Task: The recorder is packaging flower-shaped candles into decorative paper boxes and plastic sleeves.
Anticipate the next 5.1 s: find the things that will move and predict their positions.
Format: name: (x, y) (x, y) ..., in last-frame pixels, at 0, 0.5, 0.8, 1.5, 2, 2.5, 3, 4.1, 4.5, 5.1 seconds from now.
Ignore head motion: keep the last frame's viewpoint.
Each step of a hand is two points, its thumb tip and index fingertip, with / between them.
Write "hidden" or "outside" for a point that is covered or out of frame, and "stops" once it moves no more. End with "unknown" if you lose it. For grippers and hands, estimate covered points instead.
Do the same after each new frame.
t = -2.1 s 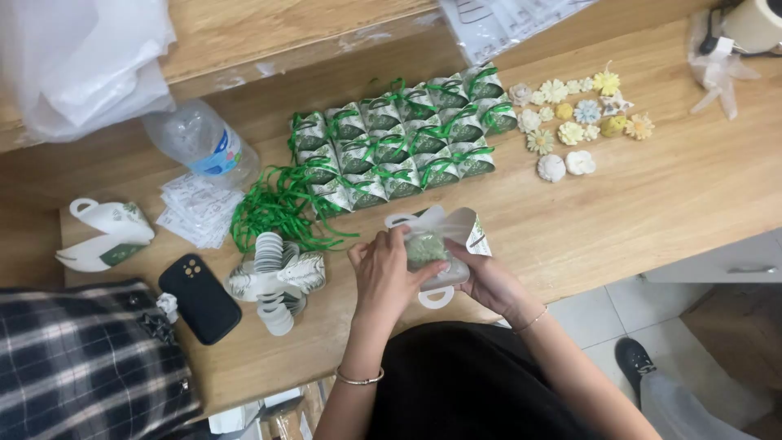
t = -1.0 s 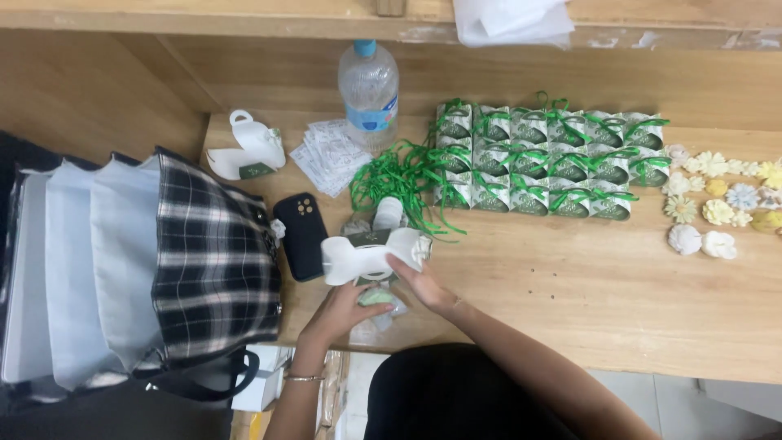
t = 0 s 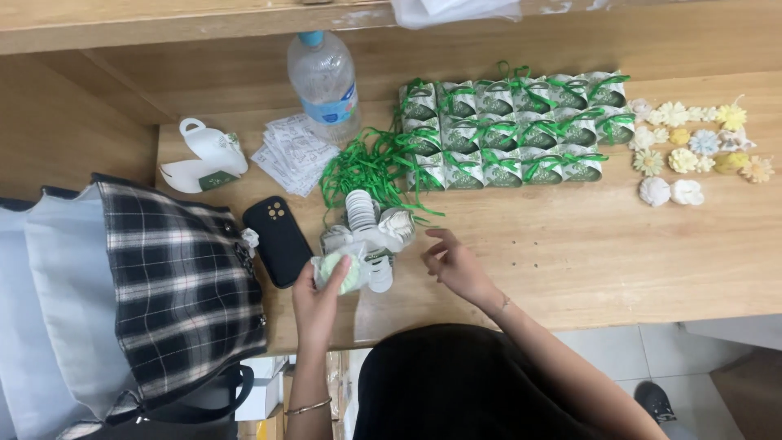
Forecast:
pale green flower candle: (338, 271) (531, 219) (580, 208) (640, 228) hidden hidden hidden (613, 248) (609, 253) (605, 255)
printed plastic sleeve: (342, 268) (539, 211) (589, 204) (637, 233) (616, 207) (595, 211) (586, 208) (628, 246) (620, 258) (618, 255)
left hand: (350, 265)/(345, 261) (548, 202)/(528, 208) (591, 190)/(583, 200) (584, 197)/(638, 208) (607, 204)/(603, 184) (577, 212)/(583, 191) (559, 213)/(565, 193) (599, 252)/(635, 255) (608, 261)/(646, 267) (602, 239)/(607, 241)
right hand: (424, 260)/(429, 235) (543, 225)/(547, 190) (616, 207)/(611, 209) (682, 239)/(677, 225) (644, 240)/(657, 221) (624, 238)/(638, 224) (691, 228)/(686, 215) (654, 248)/(644, 231) (634, 262)/(598, 245) (618, 266)/(609, 252)

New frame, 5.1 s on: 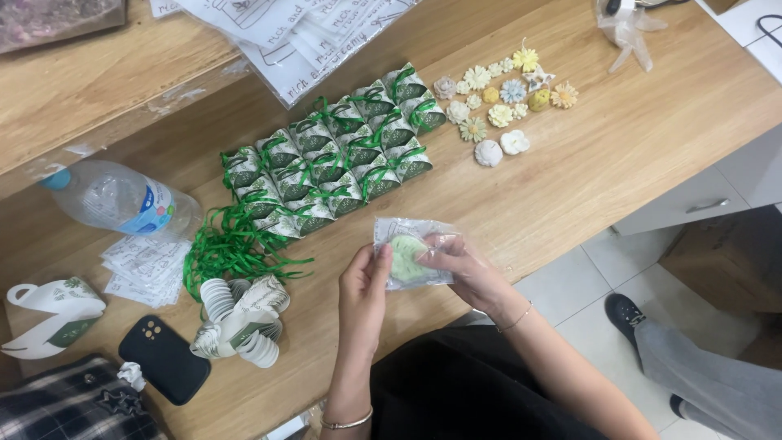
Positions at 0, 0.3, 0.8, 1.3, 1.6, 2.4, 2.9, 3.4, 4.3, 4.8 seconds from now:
pale green flower candle: (407, 258) (444, 223) (421, 180) (424, 166) (427, 165) (375, 190) (410, 236) (408, 232) (433, 204) (451, 199)
printed plastic sleeve: (417, 253) (371, 242) (318, 295) (340, 296) (354, 298) (331, 324) (346, 340) (362, 383) (433, 295) (453, 302)
left hand: (386, 250)/(401, 246) (337, 252)/(352, 252) (282, 303)/(291, 298) (304, 296)/(317, 290) (318, 295)/(331, 289) (302, 317)/(313, 314) (336, 322)/(353, 316) (378, 315)/(379, 305) (447, 232)/(416, 187) (442, 218)/(452, 196)
right hand: (425, 260)/(417, 249) (457, 218)/(436, 216) (446, 160)/(410, 152) (433, 176)/(420, 122) (431, 169)/(424, 125) (399, 170)/(370, 150) (415, 193)/(392, 216) (412, 198)/(388, 218) (497, 193)/(442, 173) (479, 220)/(472, 174)

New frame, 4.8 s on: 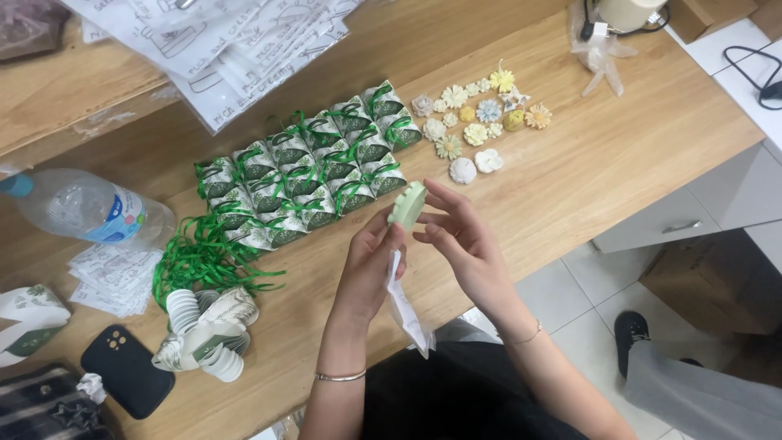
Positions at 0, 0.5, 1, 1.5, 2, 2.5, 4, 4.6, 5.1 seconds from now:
pale green flower candle: (407, 205) (413, 196) (431, 200) (438, 206) (443, 241) (505, 207) (506, 152) stops
printed plastic sleeve: (407, 308) (431, 264) (430, 266) (428, 282) (417, 300) (403, 331) (470, 249) (422, 237) (350, 244)
left hand: (397, 224)/(411, 204) (419, 204)/(406, 185) (436, 219)/(406, 181) (439, 234)/(408, 182) (434, 258)/(434, 209) (417, 283)/(403, 263) (446, 218)/(436, 224) (400, 270)/(389, 256) (316, 259)/(318, 258)
right hand: (430, 227)/(426, 182) (450, 206)/(433, 179) (465, 184)/(415, 190) (466, 193)/(420, 168) (481, 229)/(454, 222) (519, 213)/(517, 203) (492, 250)/(470, 220) (428, 226)/(425, 178) (367, 234)/(364, 237)

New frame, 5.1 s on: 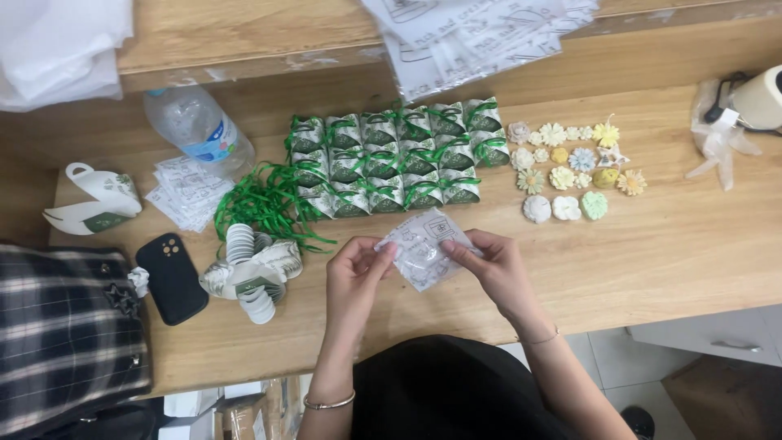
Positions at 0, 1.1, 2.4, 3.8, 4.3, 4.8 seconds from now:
printed plastic sleeve: (426, 248) (365, 277) (276, 346) (171, 200) (168, 195) (174, 190)
clear water bottle with blue label: (198, 130) (198, 130) (198, 130) (198, 130) (198, 130) (186, 151)
left hand: (391, 250)/(392, 250) (333, 265)/(335, 265) (232, 321)/(236, 310) (190, 200)/(190, 192) (194, 205)/(195, 186) (208, 203)/(203, 180)
right hand: (447, 245)/(441, 246) (377, 254)/(381, 249) (310, 307)/(307, 303) (280, 334)/(271, 327) (288, 329)/(278, 322) (130, 162)/(150, 125)

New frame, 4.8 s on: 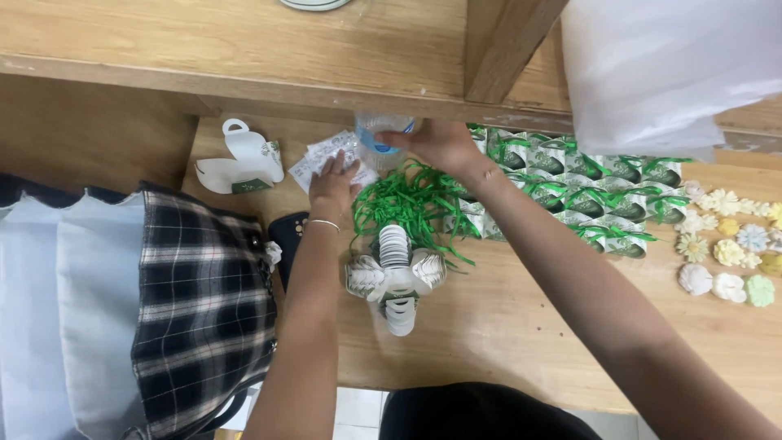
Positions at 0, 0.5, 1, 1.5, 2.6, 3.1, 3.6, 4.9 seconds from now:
printed plastic sleeve: (330, 164) (330, 165) (350, 184) stops
folded green leaf-print gift box: (626, 238) (626, 238) (626, 238) (626, 238) (576, 320) (564, 320) (568, 327) (564, 329)
green satin ribbon: (628, 233) (628, 233) (628, 233) (628, 233) (588, 322) (598, 326) (599, 334) (611, 338)
clear water bottle with blue label: (385, 134) (381, 136) (403, 135) stops
left hand: (360, 186)/(358, 161) (361, 187)/(358, 161) (363, 197)/(343, 165) (370, 292)/(370, 282) (654, 368)/(662, 315) (623, 363)/(635, 321) (654, 369)/(654, 326) (654, 373)/(654, 330)
right hand: (378, 143)/(390, 104) (401, 107)/(399, 84) (411, 125)/(410, 108) (604, 290)/(608, 280) (649, 363)/(658, 326) (712, 349)/(695, 350) (677, 373)/(674, 354) (666, 345)/(658, 346)

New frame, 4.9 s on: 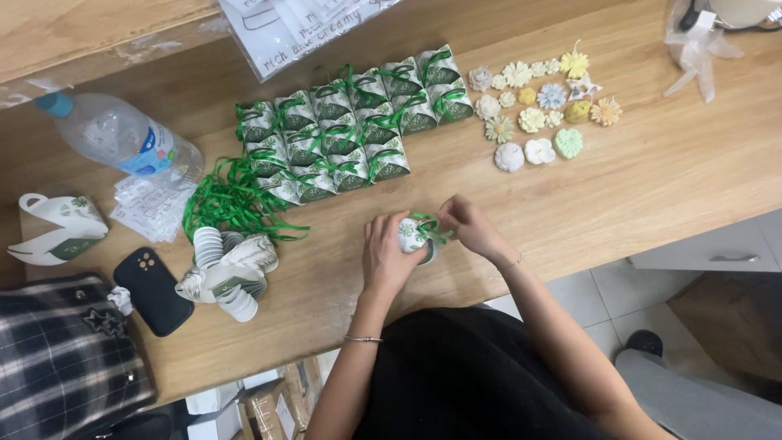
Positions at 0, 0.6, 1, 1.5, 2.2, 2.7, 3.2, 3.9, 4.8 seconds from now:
folded green leaf-print gift box: (415, 237) (412, 244) (413, 248) (393, 240) (356, 279) (328, 285) (353, 256) (375, 240) (356, 254)
green satin ribbon: (430, 229) (423, 235) (429, 244) (503, 201) (195, 195) (213, 202) hidden hidden hidden
left hand: (424, 247)/(408, 212) (427, 257)/(402, 205) (425, 265)/(405, 211) (403, 254)/(371, 214) (346, 308)/(323, 279) (312, 317)/(283, 290) (347, 281)/(320, 251) (364, 253)/(350, 221) (324, 270)/(331, 247)
right hand: (436, 218)/(436, 222) (428, 237)/(433, 229) (437, 237)/(442, 230) (561, 164)/(562, 168) (216, 181)/(202, 180) (232, 208)/(222, 191) (331, 258)/(337, 239) (362, 246)/(363, 234) (358, 254)/(347, 233)

